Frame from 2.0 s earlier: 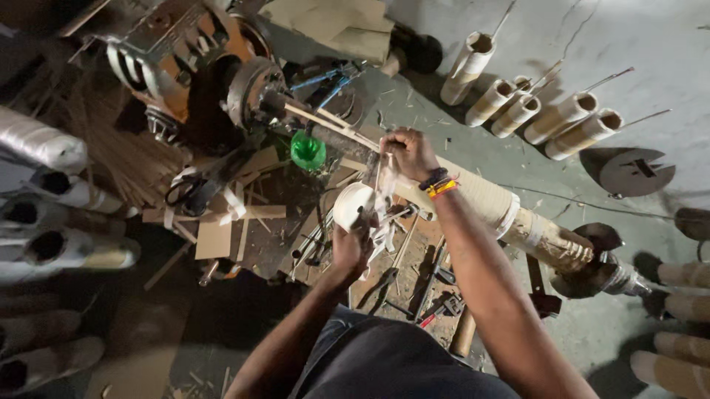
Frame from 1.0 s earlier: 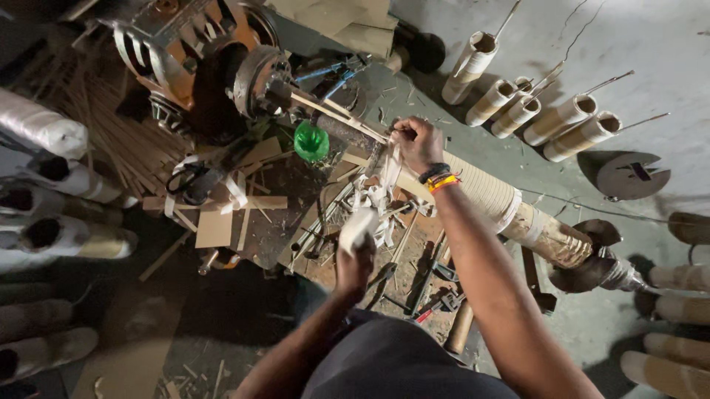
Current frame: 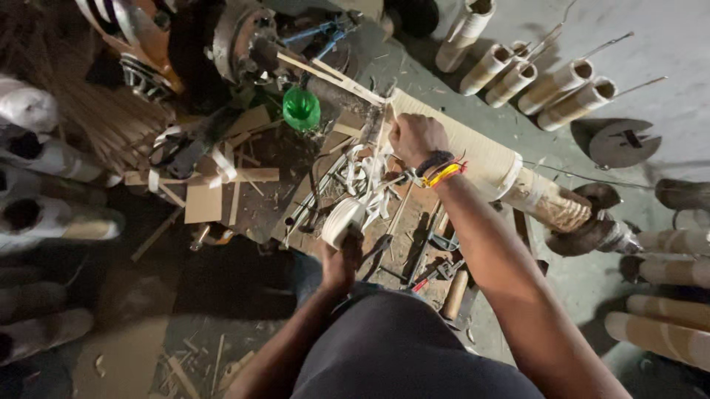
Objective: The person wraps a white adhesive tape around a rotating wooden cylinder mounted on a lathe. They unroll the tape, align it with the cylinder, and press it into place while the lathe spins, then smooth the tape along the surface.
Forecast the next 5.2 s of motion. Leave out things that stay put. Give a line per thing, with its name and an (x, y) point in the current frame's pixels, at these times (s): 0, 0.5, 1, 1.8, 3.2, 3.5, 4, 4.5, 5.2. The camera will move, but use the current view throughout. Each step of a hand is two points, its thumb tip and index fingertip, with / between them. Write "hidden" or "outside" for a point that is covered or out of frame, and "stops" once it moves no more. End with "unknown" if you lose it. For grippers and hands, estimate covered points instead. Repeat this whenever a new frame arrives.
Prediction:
white tape roll: (343, 223) (290, 234) (283, 267) (297, 305) (336, 319) (329, 322) (333, 328) (325, 329) (337, 338)
left hand: (352, 236)/(347, 225) (300, 240)/(307, 233) (283, 269)/(291, 260) (294, 308)/(300, 294) (343, 327)/(331, 301) (333, 329)/(323, 309) (330, 328)/(312, 300) (320, 325)/(304, 301) (333, 337)/(315, 305)
right hand: (393, 129)/(399, 131) (352, 226)/(351, 214) (311, 270)/(303, 240) (323, 306)/(300, 268) (337, 317)/(327, 297) (354, 313)/(316, 295) (354, 298)/(313, 276) (355, 207)/(350, 206) (375, 120)/(368, 112)

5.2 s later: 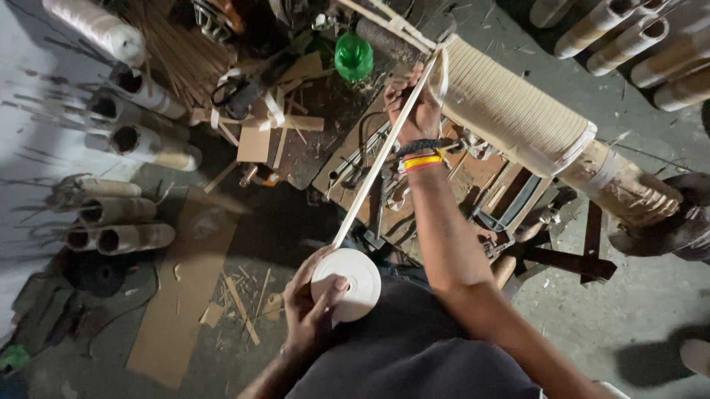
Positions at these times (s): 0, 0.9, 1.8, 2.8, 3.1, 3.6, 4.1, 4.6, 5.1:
white tape roll: (345, 285) (289, 243) (333, 247) (355, 238) (355, 233) (358, 231) (381, 215) (395, 199) (408, 210)
left hand: (341, 282)/(330, 250) (265, 233)/(292, 222) (325, 246)/(338, 239) (362, 248)/(347, 241) (367, 234)/(346, 238) (372, 236)/(349, 237) (384, 225)/(367, 208) (399, 208)/(385, 196) (404, 152)/(407, 164)
right hand: (425, 69)/(419, 59) (425, 55)/(421, 54) (355, 207)/(354, 209) (376, 217)/(365, 230) (440, 140)/(454, 135) (416, 153)/(416, 154) (394, 190)/(391, 181) (399, 190)/(392, 180) (414, 199)/(410, 194)

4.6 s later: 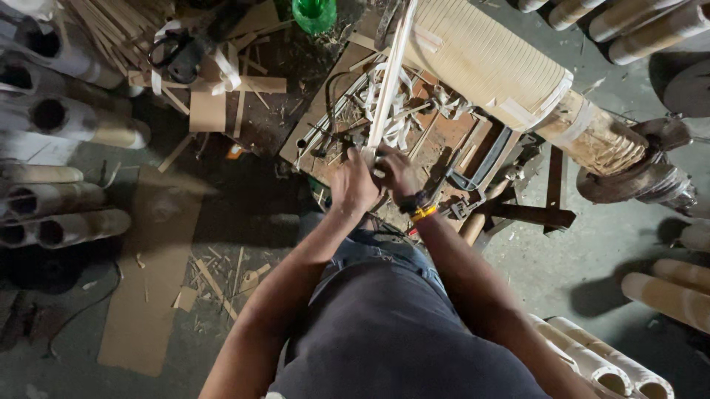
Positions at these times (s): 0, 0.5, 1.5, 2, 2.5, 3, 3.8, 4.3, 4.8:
white tape roll: (368, 162) (383, 172) (377, 173) (370, 189) (363, 179) (363, 177) (370, 182) (367, 181) (380, 147)
left hand: (373, 171)/(358, 160) (376, 111)/(379, 124) (402, 86)/(411, 94) (397, 123)/(402, 123) (394, 118)/(401, 116) (394, 119)/(401, 118) (192, 174)/(184, 173) (161, 141)/(157, 146) (368, 119)/(366, 93)
right hand: (372, 152)/(364, 142) (388, 161)/(384, 156) (386, 165)/(393, 148) (377, 184)/(384, 174) (371, 176)/(378, 159) (374, 172)/(381, 159) (382, 179)/(389, 167) (377, 177)/(382, 167) (387, 151)/(395, 136)

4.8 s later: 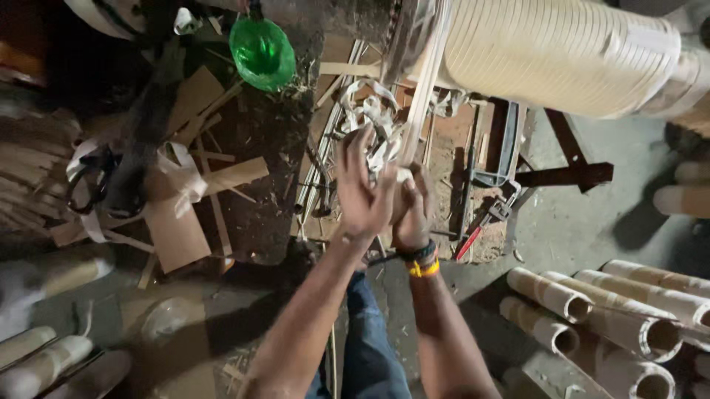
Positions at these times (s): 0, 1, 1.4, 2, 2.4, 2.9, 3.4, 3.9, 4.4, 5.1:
white tape roll: (402, 186) (401, 117) (389, 124) (379, 129) (384, 135) (395, 130) (404, 107) (405, 120) (400, 129) (404, 134)
metal hammer: (358, 197) (358, 197) (358, 197) (379, 211) (446, 253) (473, 216) (579, 71) outside outside outside
left hand: (393, 169)/(377, 136) (400, 138)/(386, 108) (408, 118)/(382, 97) (397, 124)/(374, 110) (395, 134)/(377, 120) (405, 129)/(384, 121) (415, 105)/(395, 95) (411, 120)/(393, 111) (405, 127)/(388, 112) (414, 128)/(396, 126)
right hand: (414, 188)/(413, 166) (415, 93)/(417, 77) (424, 194)/(431, 194) (375, 214)/(375, 215) (435, 262)/(429, 264) (471, 239)/(456, 234) (559, 160)/(539, 140) (542, 67)/(542, 55) (482, 100)/(488, 94) (554, 119)/(535, 88)

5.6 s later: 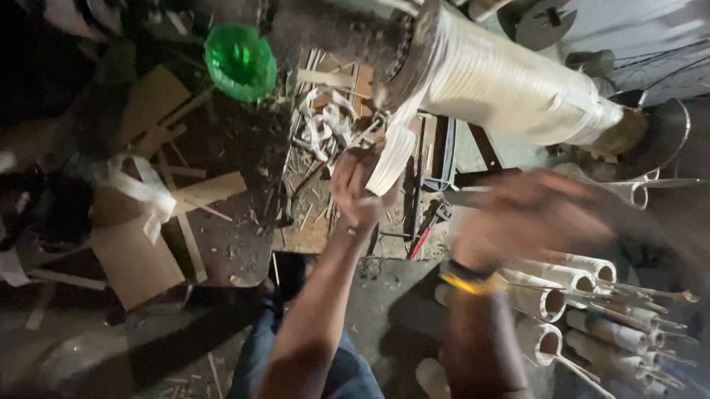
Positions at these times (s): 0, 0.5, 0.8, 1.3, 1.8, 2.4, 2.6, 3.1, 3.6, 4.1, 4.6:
metal hammer: (649, 227) (471, 110) (659, 229) (636, 212) (474, 104) (555, 81) (590, 175) (441, 95) (481, 80) (502, 85) (577, 99)
left hand: (390, 164)/(376, 157) (384, 166)/(375, 152) (382, 178)/(370, 165) (389, 170)/(374, 163) (394, 163)/(377, 152) (391, 162)/(388, 152) (391, 168)/(380, 162) (392, 162)/(381, 146) (387, 173)/(378, 162) (394, 168)/(381, 159) (396, 155)/(385, 150)
right hand: (574, 187)/(571, 191) (448, 126)/(452, 114) (594, 227)/(582, 194) (562, 198)/(568, 168) (446, 127)/(458, 113) (515, 130)/(523, 102) (490, 154)/(507, 126) (452, 144)/(466, 116) (465, 124)/(469, 115) (483, 140)/(476, 135) (522, 142)/(515, 120)

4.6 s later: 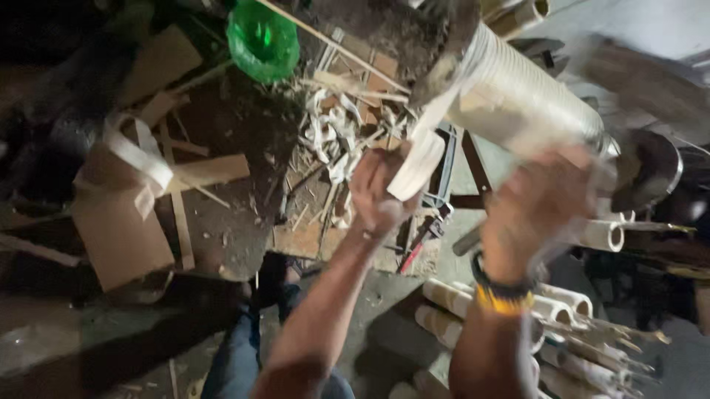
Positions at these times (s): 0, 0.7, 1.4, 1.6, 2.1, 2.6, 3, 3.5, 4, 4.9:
white tape roll: (416, 166) (426, 156) (426, 158) (426, 155) (426, 157) (425, 156) (438, 144) (447, 150) (431, 157) (420, 158)
metal hammer: (621, 116) (487, 101) (493, 92) (495, 89) (524, 83) (568, 143) (637, 99) (540, 94) (475, 103) (380, 223)
left hand: (418, 158)/(409, 150) (425, 169)/(411, 142) (422, 156)/(411, 138) (424, 169)/(417, 141) (443, 148)/(429, 137) (425, 156)/(412, 145) (433, 152)/(425, 132) (444, 159)/(433, 142) (438, 163)/(427, 151) (430, 160)/(413, 153)
right hand: (558, 155)/(548, 134) (445, 141)/(464, 131) (632, 221)/(630, 174) (484, 123)/(485, 117) (514, 130)/(509, 132) (539, 189)/(515, 175) (547, 139)/(545, 142) (573, 118)/(555, 124) (484, 148)/(495, 132) (375, 218)/(384, 220)

